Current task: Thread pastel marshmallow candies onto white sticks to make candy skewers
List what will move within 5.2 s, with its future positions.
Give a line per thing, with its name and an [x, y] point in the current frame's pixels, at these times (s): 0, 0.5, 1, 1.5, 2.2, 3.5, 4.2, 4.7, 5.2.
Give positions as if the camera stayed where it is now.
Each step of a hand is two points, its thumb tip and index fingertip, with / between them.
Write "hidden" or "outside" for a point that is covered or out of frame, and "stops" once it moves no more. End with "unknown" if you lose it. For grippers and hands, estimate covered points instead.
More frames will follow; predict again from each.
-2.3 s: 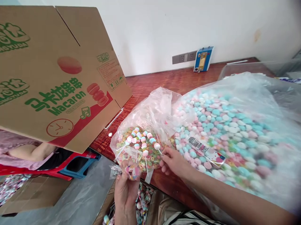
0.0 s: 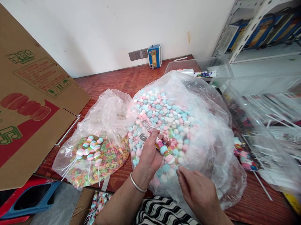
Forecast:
pastel marshmallow skewer: [163, 149] [164, 144] [166, 142] [165, 142] [167, 141] [169, 139] [176, 131] [170, 132] [179, 136]
clear printed candy sleeve: [152, 134] [156, 133] [159, 132] [159, 134] [162, 135] [168, 135] [176, 129] [169, 131] [179, 133]
left hand: [156, 129]/[158, 132] [160, 129]/[164, 135] [164, 130]/[167, 131] [156, 124]/[162, 129] [164, 127]/[165, 131] [169, 126]/[170, 125] [188, 145]/[192, 145] [179, 138]/[178, 141] [188, 153]/[190, 150]
right hand: [179, 176]/[176, 170] [177, 168]/[174, 164] [178, 161]/[174, 161] [174, 164]/[171, 169] [178, 161]/[176, 160] [180, 158]/[177, 162] [184, 153]/[177, 155] [182, 152]/[179, 160] [184, 151]/[184, 162]

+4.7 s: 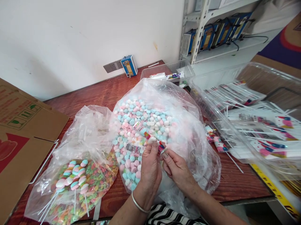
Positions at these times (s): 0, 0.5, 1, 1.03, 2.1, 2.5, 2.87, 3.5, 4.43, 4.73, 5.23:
pastel marshmallow skewer: [150, 137] [157, 139] [159, 137] [159, 137] [183, 150] [187, 152] [190, 152] [183, 143] [186, 178] [175, 159] [176, 160]
clear printed candy sleeve: [148, 136] [156, 135] [158, 135] [158, 135] [186, 149] [189, 151] [192, 150] [184, 141] [187, 180] [175, 159] [176, 160]
gold twist tie: hidden hidden hidden hidden hidden [209, 170] [182, 158] [180, 154] [174, 159] [178, 164] [178, 163]
left hand: [157, 141]/[159, 143] [166, 153]/[169, 149] [166, 148]/[167, 144] [166, 148]/[168, 145] [174, 155]/[176, 160] [174, 155]/[177, 156] [178, 160]/[181, 157] [181, 152]/[179, 155] [178, 159]/[177, 162] [162, 159]/[177, 165] [141, 156]/[176, 177]
right hand: [163, 153]/[163, 162] [164, 152]/[167, 162] [167, 151]/[166, 155] [168, 151]/[166, 155] [227, 175]/[226, 179] [216, 172]/[213, 175] [183, 163]/[184, 170] [182, 153]/[182, 157] [181, 162]/[182, 169] [182, 160]/[182, 167] [180, 163]/[180, 171]

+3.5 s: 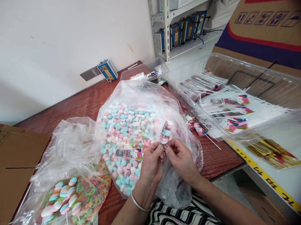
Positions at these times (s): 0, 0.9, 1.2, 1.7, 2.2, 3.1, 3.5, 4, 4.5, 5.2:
pastel marshmallow skewer: [165, 136] [168, 168] [156, 153] [156, 154] [153, 149] hidden hidden hidden hidden hidden
clear printed candy sleeve: [165, 134] [169, 169] [156, 153] [156, 154] [153, 149] hidden hidden hidden hidden hidden
gold twist tie: [164, 147] [156, 153] [159, 157] [159, 156] [157, 146] hidden hidden hidden hidden hidden
clear printed candy sleeve: [128, 153] [128, 153] [128, 153] [128, 153] [128, 153] [129, 155] [115, 160] [135, 135] [121, 158] [127, 155]
clear printed candy sleeve: hidden hidden hidden hidden hidden hidden hidden [121, 159] [117, 162] [110, 167]
left hand: [163, 145]/[163, 148] [159, 152]/[159, 155] [144, 156]/[158, 158] [120, 159]/[159, 169] [136, 173]/[158, 164] unknown
right hand: [166, 146]/[166, 150] [162, 154]/[165, 160] [162, 152]/[163, 159] [161, 155]/[162, 163] [157, 148]/[159, 151] [138, 151]/[137, 148] [126, 150]/[127, 152] [144, 137]/[144, 140] [135, 151]/[140, 155] [142, 147]/[147, 157]

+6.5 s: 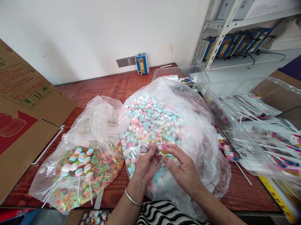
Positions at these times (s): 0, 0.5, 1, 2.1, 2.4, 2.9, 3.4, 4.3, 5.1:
clear printed candy sleeve: [151, 149] [152, 151] [153, 152] [136, 157] [67, 217] [70, 195] [129, 145] [143, 143] [145, 144]
pastel marshmallow skewer: [88, 171] [88, 171] [88, 171] [88, 171] [88, 171] [98, 158] [157, 150] [167, 148] [172, 151]
left hand: [155, 146]/[154, 146] [154, 147]/[155, 147] [156, 148]/[157, 148] [134, 153]/[133, 157] [56, 210]/[62, 212] [61, 194]/[65, 196] [130, 142]/[129, 144] [143, 140]/[142, 142] [147, 140]/[145, 143]
right hand: [164, 156]/[160, 150] [166, 162]/[164, 153] [169, 157]/[161, 156] [164, 156]/[160, 151] [107, 181]/[106, 186] [109, 168]/[112, 177] [178, 163]/[170, 163] [187, 162]/[183, 170] [198, 169]/[190, 163]

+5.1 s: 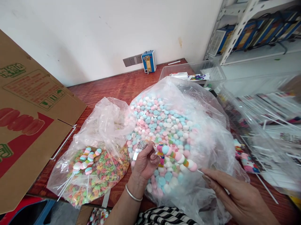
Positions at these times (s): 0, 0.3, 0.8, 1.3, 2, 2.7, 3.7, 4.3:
clear printed candy sleeve: [150, 148] [152, 147] [155, 142] [157, 142] [155, 139] [164, 139] [165, 139] [165, 141]
pastel marshmallow skewer: [179, 157] [179, 158] [172, 157] [168, 156] [164, 150] [172, 149] stops
left hand: [152, 144]/[151, 147] [156, 144]/[154, 146] [160, 139]/[161, 138] [160, 136]/[162, 140] [159, 134]/[165, 139] [160, 137]/[170, 139] [161, 134]/[171, 139] [163, 130]/[167, 130]
right hand: [209, 181]/[199, 173] [211, 182]/[203, 174] [196, 174]/[190, 180] [185, 178]/[182, 178] [181, 172]/[177, 167] [188, 171]/[182, 169] [188, 165]/[184, 175] [186, 164]/[183, 174]

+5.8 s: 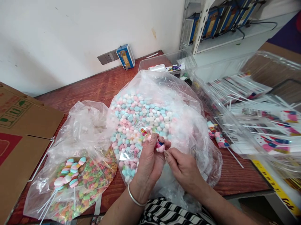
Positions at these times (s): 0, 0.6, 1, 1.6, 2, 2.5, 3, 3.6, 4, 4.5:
clear printed candy sleeve: [149, 136] [150, 136] [147, 139] [152, 130] [161, 129] [154, 135] [157, 132] [147, 136] [193, 157] [162, 127]
pastel marshmallow skewer: [153, 141] [153, 141] [150, 142] [154, 133] [163, 131] [156, 136] [158, 134] [148, 139] [193, 162] [163, 130]
large clear bag of pastel marshmallows: [161, 135] [161, 135] [161, 135] [161, 135] [161, 135] [161, 135] [161, 135] [159, 140] [152, 140] [152, 133]
left hand: [154, 132]/[156, 134] [143, 131]/[156, 133] [143, 128]/[149, 127] [164, 138]/[165, 135] [170, 145]/[176, 139] [167, 143]/[171, 142] [166, 147]/[170, 142] [157, 151]/[156, 150] [199, 178]/[198, 183] [171, 141]/[170, 141]
right hand: [167, 153]/[166, 161] [168, 151]/[166, 161] [169, 159]/[166, 160] [167, 154]/[164, 157] [170, 152]/[164, 155] [168, 151]/[164, 155] [168, 145]/[168, 153] [213, 165]/[207, 165] [199, 171]/[188, 165] [215, 164]/[211, 157]

